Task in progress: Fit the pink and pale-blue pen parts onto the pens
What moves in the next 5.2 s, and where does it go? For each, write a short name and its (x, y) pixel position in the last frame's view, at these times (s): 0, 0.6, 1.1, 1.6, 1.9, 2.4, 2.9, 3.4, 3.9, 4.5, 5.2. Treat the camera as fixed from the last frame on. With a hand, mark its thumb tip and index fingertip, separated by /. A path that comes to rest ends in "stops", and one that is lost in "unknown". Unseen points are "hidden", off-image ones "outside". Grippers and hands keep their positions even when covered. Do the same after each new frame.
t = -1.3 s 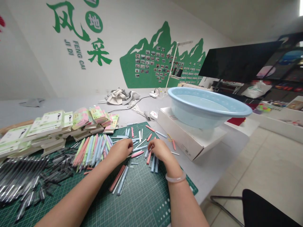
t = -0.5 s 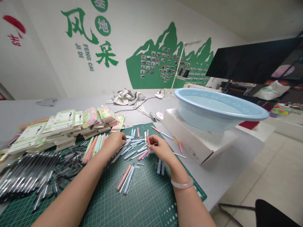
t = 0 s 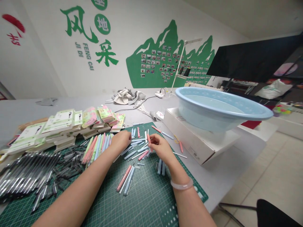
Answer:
pink pen barrel: (149, 139) (147, 141) (153, 140) (155, 139) (150, 141) (151, 142) (154, 140) (155, 140) (152, 142) (143, 147) (176, 134)
left hand: (129, 141)/(130, 141) (129, 139)/(130, 138) (129, 144)/(132, 146) (132, 148)/(132, 149) (139, 146)/(138, 147) (136, 148)/(137, 149) (129, 158)/(132, 159) (128, 140)/(130, 140) (143, 146)/(142, 145) (140, 150)/(140, 149) (163, 142)/(163, 139)
right hand: (150, 145)/(148, 140) (146, 144)/(148, 144) (150, 143)/(149, 143) (152, 143)/(149, 143) (145, 145)/(145, 146) (144, 146)/(145, 147) (148, 144)/(147, 143) (148, 145)/(149, 145) (144, 145)/(143, 143) (139, 148)/(137, 149) (168, 132)/(167, 132)

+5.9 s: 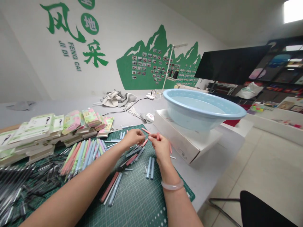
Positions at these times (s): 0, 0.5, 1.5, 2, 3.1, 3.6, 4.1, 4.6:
pink pen barrel: (158, 137) (140, 144) (136, 146) (135, 148) (125, 150) (127, 150) (137, 145) (137, 145)
left hand: (145, 138)/(145, 139) (125, 138)/(127, 137) (124, 151)/(127, 145) (123, 149)/(124, 146) (120, 146)/(123, 145) (120, 145)/(122, 141) (119, 160)/(120, 161) (121, 159)/(124, 158)
right hand: (149, 137)/(149, 136) (132, 145)/(131, 144) (124, 152)/(128, 146) (122, 152)/(128, 147) (121, 154)/(122, 149) (126, 148)/(127, 144) (136, 142)/(137, 138) (135, 142)/(136, 138)

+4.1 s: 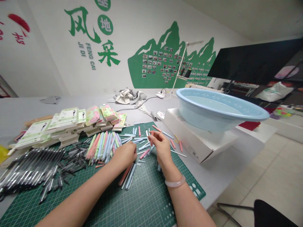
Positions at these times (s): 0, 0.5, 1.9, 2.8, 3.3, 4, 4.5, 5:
pink pen barrel: (151, 139) (151, 139) (141, 145) (146, 141) (145, 143) (146, 142) (160, 135) (160, 135)
left hand: (134, 152)/(134, 153) (135, 151)/(137, 150) (139, 140)/(141, 140) (134, 145)/(134, 148) (139, 123)/(137, 123) (143, 129)/(142, 127) (148, 143)/(149, 144) (158, 131)/(156, 134)
right hand: (150, 136)/(151, 133) (150, 136)/(150, 133) (141, 142)/(138, 139) (148, 135)/(146, 137) (146, 137)/(144, 139) (148, 136)/(145, 138) (164, 129)/(161, 131) (162, 129)/(159, 130)

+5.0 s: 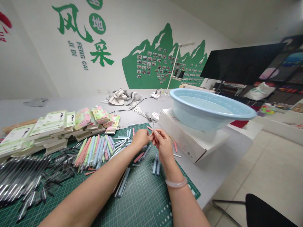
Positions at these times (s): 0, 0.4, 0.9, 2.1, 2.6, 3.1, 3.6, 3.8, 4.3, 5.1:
pink pen barrel: (154, 137) (151, 137) (147, 138) (134, 142) (135, 145) (135, 147) (134, 145) (133, 144) (132, 144) (124, 144)
pink pen cap: hidden (142, 119) (145, 128) (130, 131) (132, 135) (130, 134) (130, 136) (129, 135) (127, 136) (120, 137)
left hand: (153, 133)/(150, 136) (142, 116)/(142, 118) (147, 129)/(147, 129) (135, 136)/(134, 130) (133, 136)/(133, 134) (131, 137)/(134, 135) (131, 137)/(134, 137) (130, 136)/(133, 134) (125, 133)/(126, 134) (120, 135)/(122, 135)
right hand: (156, 131)/(153, 132) (152, 133)/(149, 135) (148, 134)/(146, 136) (136, 141)/(132, 145) (136, 141)/(131, 147) (135, 143)/(132, 146) (136, 142)/(131, 149) (135, 142)/(131, 147) (135, 142)/(129, 142) (127, 158)/(124, 145)

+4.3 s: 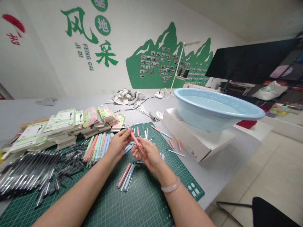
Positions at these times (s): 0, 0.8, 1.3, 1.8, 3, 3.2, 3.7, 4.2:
pink pen barrel: (137, 142) (129, 142) (95, 139) hidden hidden hidden hidden hidden
pink pen cap: (132, 134) (126, 134) (96, 134) hidden hidden hidden hidden hidden
pink pen: (124, 175) (124, 175) (124, 175) (124, 175) (130, 157) (128, 156) (131, 150) (120, 146)
left hand: (130, 131)/(131, 132) (125, 133)/(127, 133) (99, 139)/(94, 141) (108, 136)/(104, 135) (136, 153)/(133, 157) (133, 156)/(132, 158) (134, 151)/(135, 152) (121, 150)/(125, 149)
right hand: (140, 140)/(135, 140) (133, 155)/(129, 142) (148, 138)/(148, 137) (155, 135)/(155, 134) (136, 145)/(135, 145) (133, 148)/(135, 150) (139, 142)/(138, 144) (152, 140)/(150, 138)

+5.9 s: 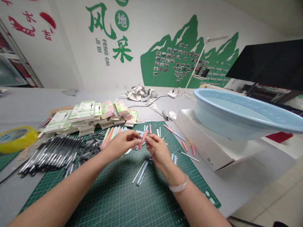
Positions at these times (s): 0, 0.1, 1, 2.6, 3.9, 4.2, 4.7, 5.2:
pink pen: (143, 140) (143, 155) hidden hidden hidden hidden hidden (155, 177)
left hand: (140, 140)/(141, 141) (133, 142)/(133, 144) (110, 163)/(117, 159) outside (135, 146)/(136, 147) (136, 152)/(138, 151) (137, 147)/(138, 147) (150, 147)/(148, 147)
right hand: (148, 137)/(146, 138) (148, 139)/(147, 140) (148, 145)/(143, 143) (185, 146)/(181, 142) (170, 142)/(172, 146) (153, 151)/(156, 150) (150, 152)/(147, 150) (149, 148)/(151, 148)

